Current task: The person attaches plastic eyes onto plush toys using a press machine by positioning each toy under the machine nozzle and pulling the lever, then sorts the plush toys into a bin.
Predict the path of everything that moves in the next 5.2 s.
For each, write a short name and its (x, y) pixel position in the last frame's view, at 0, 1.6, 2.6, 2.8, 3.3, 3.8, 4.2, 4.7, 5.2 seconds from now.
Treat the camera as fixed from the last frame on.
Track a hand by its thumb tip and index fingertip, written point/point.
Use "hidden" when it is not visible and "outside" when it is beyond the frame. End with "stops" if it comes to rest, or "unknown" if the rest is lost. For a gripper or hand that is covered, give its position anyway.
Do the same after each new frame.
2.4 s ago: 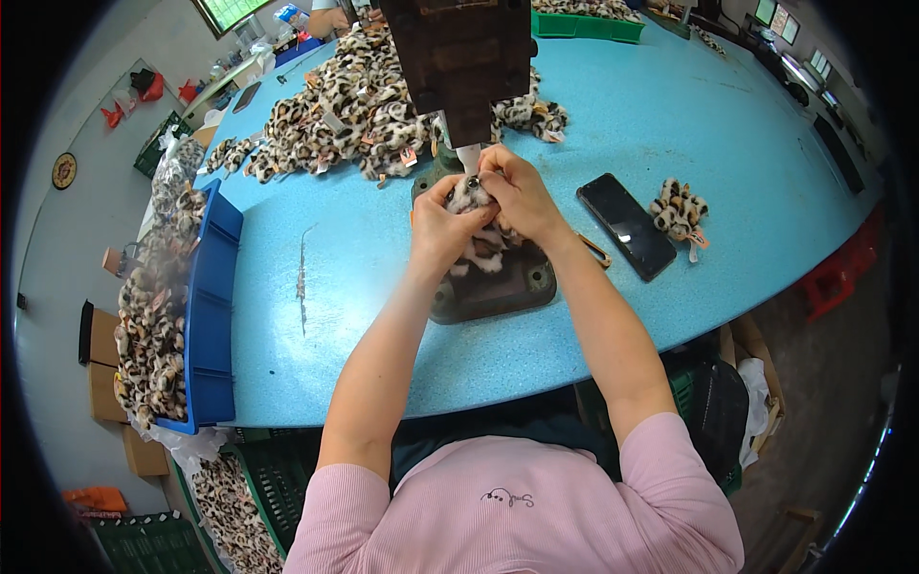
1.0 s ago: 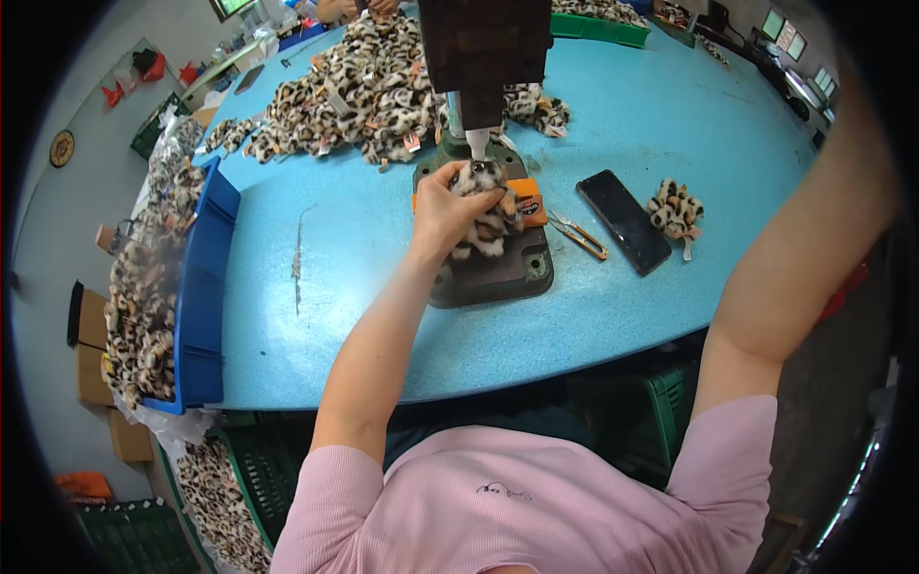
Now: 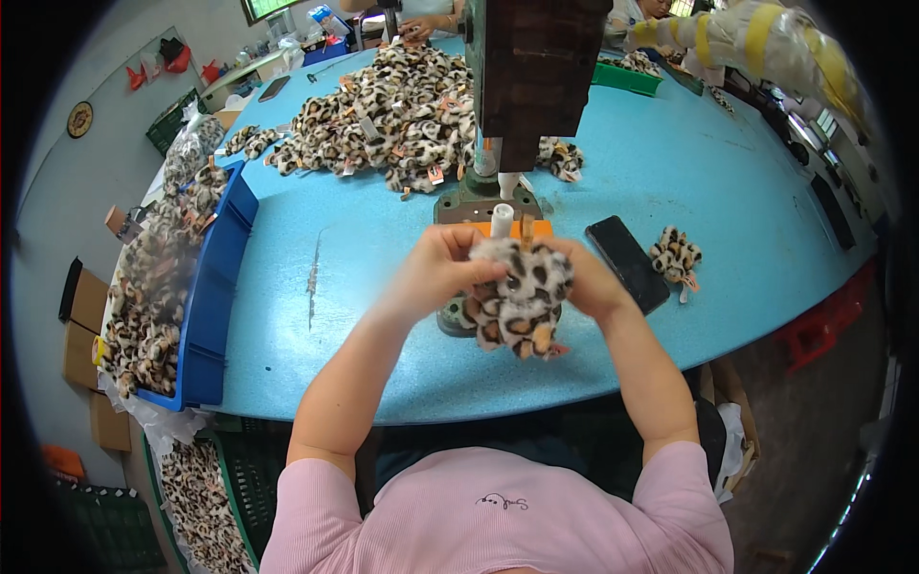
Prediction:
leopard-print plush toy: (517, 296) (493, 245) (515, 240) (507, 239) (516, 258) (515, 239) (512, 238) (523, 237) (500, 214)
cloth-wrapped press lever: (758, 49) hidden hidden (692, 203) (759, 67) stops
left hand: (504, 270)/(498, 265) (482, 229)/(487, 226) (483, 222)/(487, 226) (480, 221)/(484, 224) (497, 229)/(494, 232) (487, 222)/(482, 222) (483, 221)/(479, 221) (490, 223)/(487, 223) (474, 205)/(476, 207)
right hand: (537, 248)/(514, 254) (516, 226)/(520, 218) unknown

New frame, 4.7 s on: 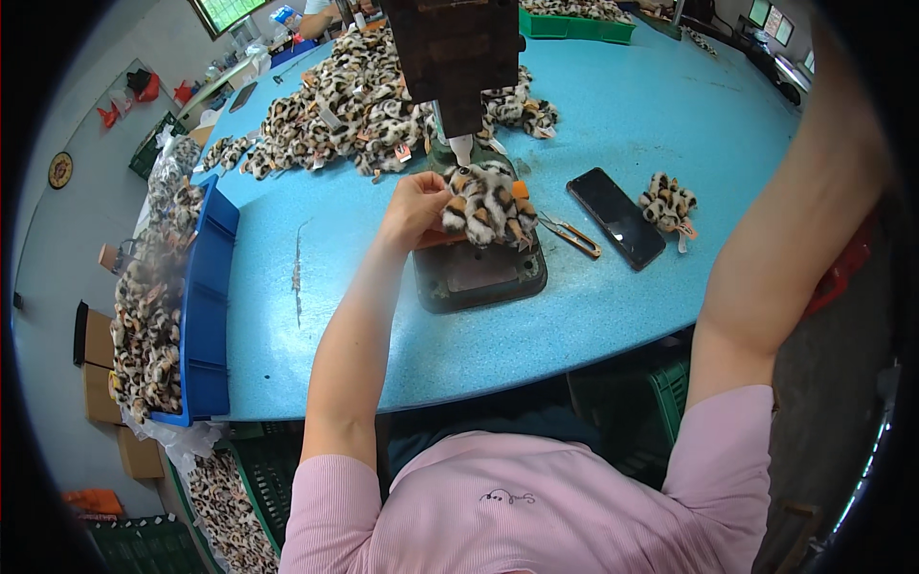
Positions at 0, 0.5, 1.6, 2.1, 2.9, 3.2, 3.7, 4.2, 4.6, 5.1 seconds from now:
leopard-print plush toy: (488, 205) (456, 185) (453, 212) (462, 195) (104, 302) hidden hidden hidden hidden hidden
leopard-print plush toy: hidden hidden hidden hidden (518, 117) (519, 121) (558, 160) (473, 246) (473, 288) (469, 303)
left hand: (452, 195)/(448, 196) (425, 180)/(431, 182) (419, 251)/(423, 224) (430, 234)/(441, 225) (116, 323)/(98, 313) (136, 348)/(123, 344) (326, 297)/(318, 252) (438, 255)/(443, 237) (432, 283)/(446, 268) (448, 286)/(449, 275)
right hand: (848, 150)/(819, 124) (481, 184)/(490, 168) (462, 248)/(462, 243) (467, 237)/(466, 230) (517, 115)/(525, 108) (528, 133)/(538, 118) (574, 133)/(563, 137) (494, 208)/(487, 202) (466, 250)/(459, 241) (473, 271)/(464, 277)

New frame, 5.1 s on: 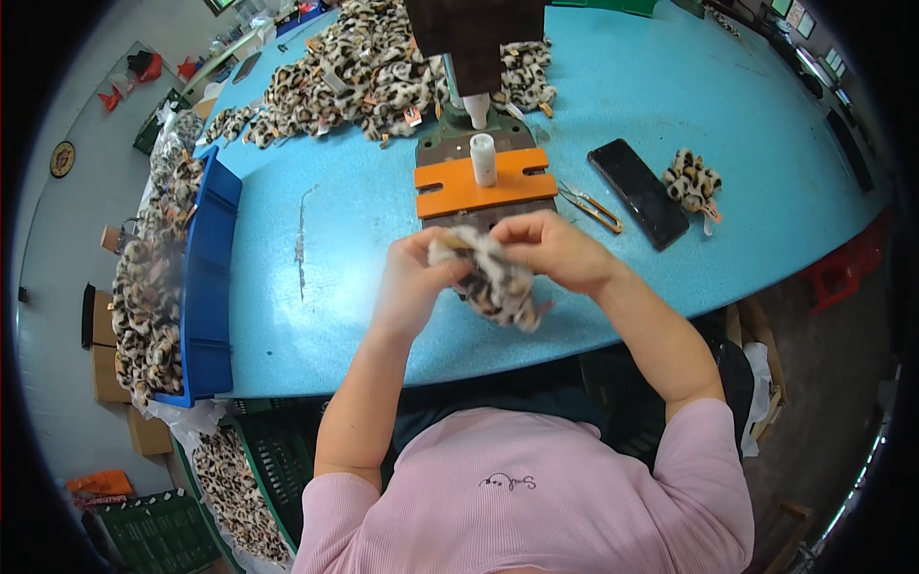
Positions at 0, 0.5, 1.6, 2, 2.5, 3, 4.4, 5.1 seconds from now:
leopard-print plush toy: (491, 276) (485, 203) (492, 178) (493, 172) (502, 170) (479, 179) (488, 181) (480, 176)
left hand: (469, 256)/(470, 244) (457, 175)/(445, 172) (497, 158)/(488, 141) (505, 156)/(495, 135) (453, 149)/(446, 134) (443, 135)/(459, 147) (458, 148)/(455, 145) (467, 165)/(473, 159)
right hand: (497, 240)/(488, 246) (491, 166)/(498, 163) (489, 160)/(489, 150) unknown

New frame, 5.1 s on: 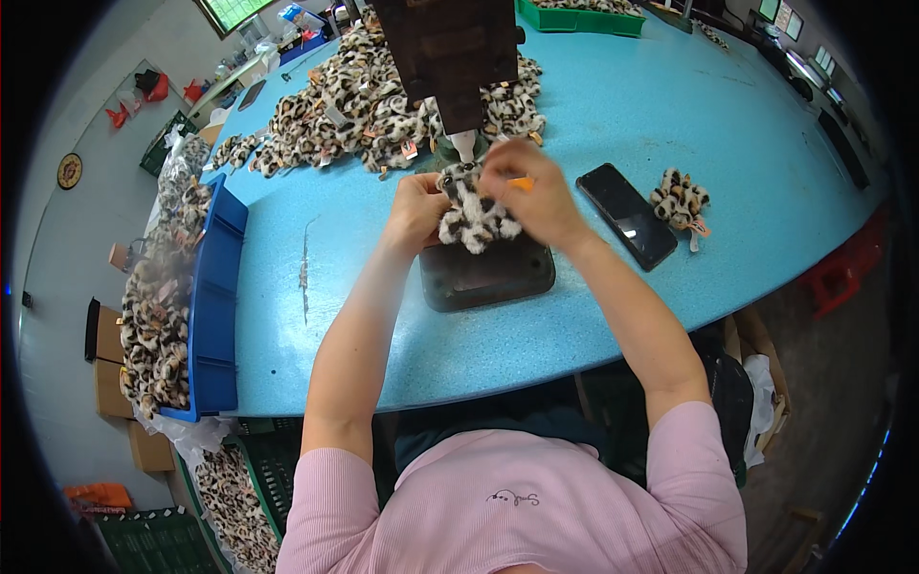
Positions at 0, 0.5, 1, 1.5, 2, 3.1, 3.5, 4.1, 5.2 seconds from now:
leopard-print plush toy: (474, 208) (485, 210) (483, 204) (469, 215) (488, 239) (498, 200) (496, 201) (502, 196) (149, 272)
cloth-wrapped press lever: hidden hidden hidden (683, 143) outside stops
left hand: (462, 198)/(467, 191) (468, 195)/(471, 189) (471, 191)/(472, 190) (439, 198)/(444, 199) (457, 202)/(455, 206) (467, 193)/(464, 194) (464, 193)/(463, 195) (468, 193)/(467, 193) (137, 270)/(128, 266)
right hand: (494, 175)/(498, 170) (481, 161)/(477, 163) (499, 131)/(495, 132) (796, 368)/(733, 338) (484, 194)/(477, 180) (489, 156)/(486, 162) (483, 160)/(481, 162) unknown

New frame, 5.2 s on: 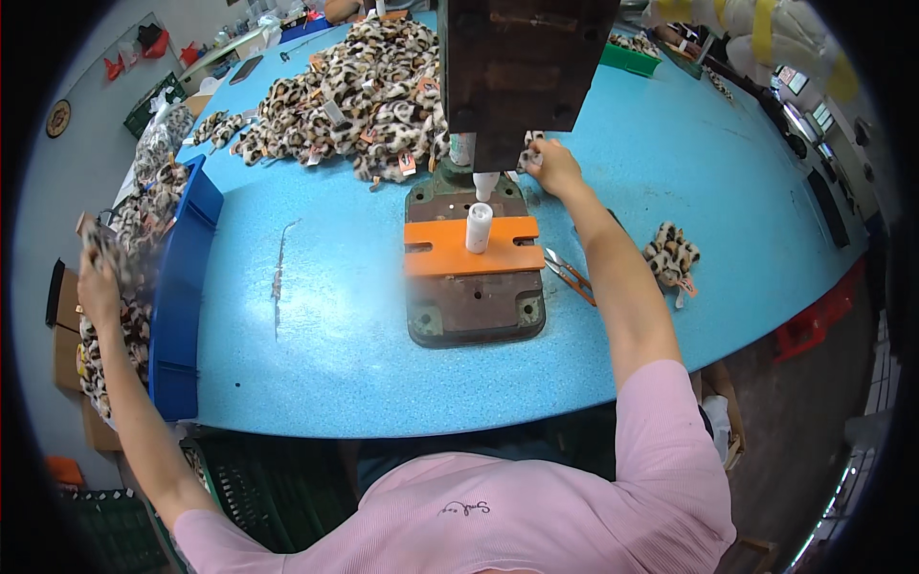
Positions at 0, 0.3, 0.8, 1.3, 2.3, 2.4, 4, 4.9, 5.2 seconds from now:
leopard-print plush toy: (531, 155) (563, 162) (492, 343) (478, 341) (481, 305) (483, 293) (481, 237) (469, 286) (477, 314)
left hand: (100, 255)/(92, 249) (142, 249)/(130, 234) (474, 309)/(487, 286) (454, 313)/(461, 300) (459, 287)/(448, 277) (457, 274)/(445, 265) (498, 230)/(481, 203) (437, 250)/(456, 221) (443, 287)/(443, 279)
right hand: (530, 155)/(533, 146) (572, 160)/(575, 158) (553, 224)/(533, 243) (495, 317)/(495, 319) (493, 277)/(495, 272) (495, 262)/(496, 257) unknown

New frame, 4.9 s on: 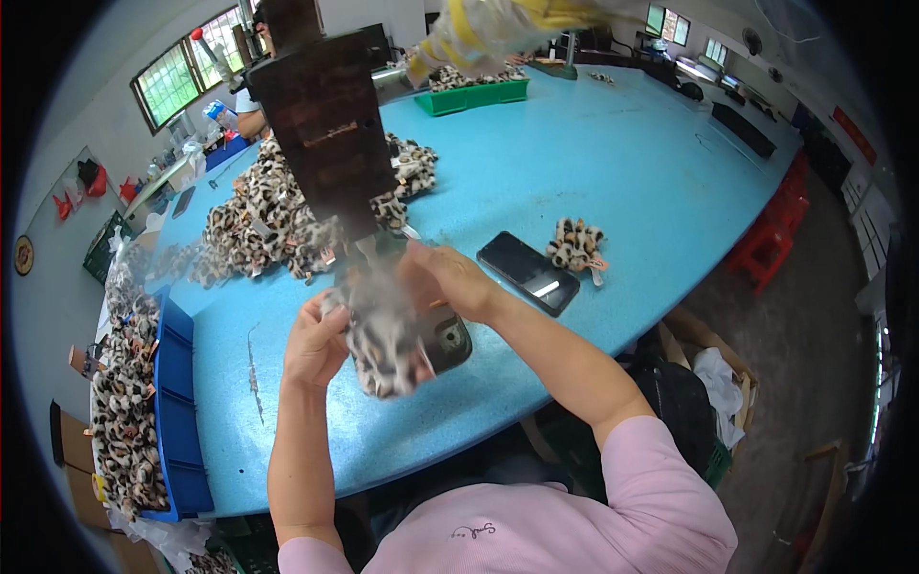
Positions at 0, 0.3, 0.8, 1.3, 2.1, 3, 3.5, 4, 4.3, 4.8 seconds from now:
leopard-print plush toy: (381, 330) (402, 353) (389, 299) (392, 294) (395, 302) (397, 298) (397, 289) (416, 327) (400, 292) (405, 287)
left hand: (345, 309)/(358, 285) (372, 341)/(369, 334) (355, 281)/(362, 272) (362, 270)/(360, 271) (379, 291)/(381, 282) (378, 290)/(381, 283) (369, 283)/(375, 285) (383, 306)/(379, 304) (367, 273)/(361, 273) (376, 285)/(372, 283)
right hand: (403, 255)/(399, 287) (409, 317)/(407, 324) (393, 263)/(392, 262) (385, 263)/(386, 261) (399, 276)/(398, 270) (501, 106)/(482, 91) (572, 187)/(535, 175) (408, 282)/(403, 275) (388, 245)/(388, 245) (392, 246)/(390, 249)

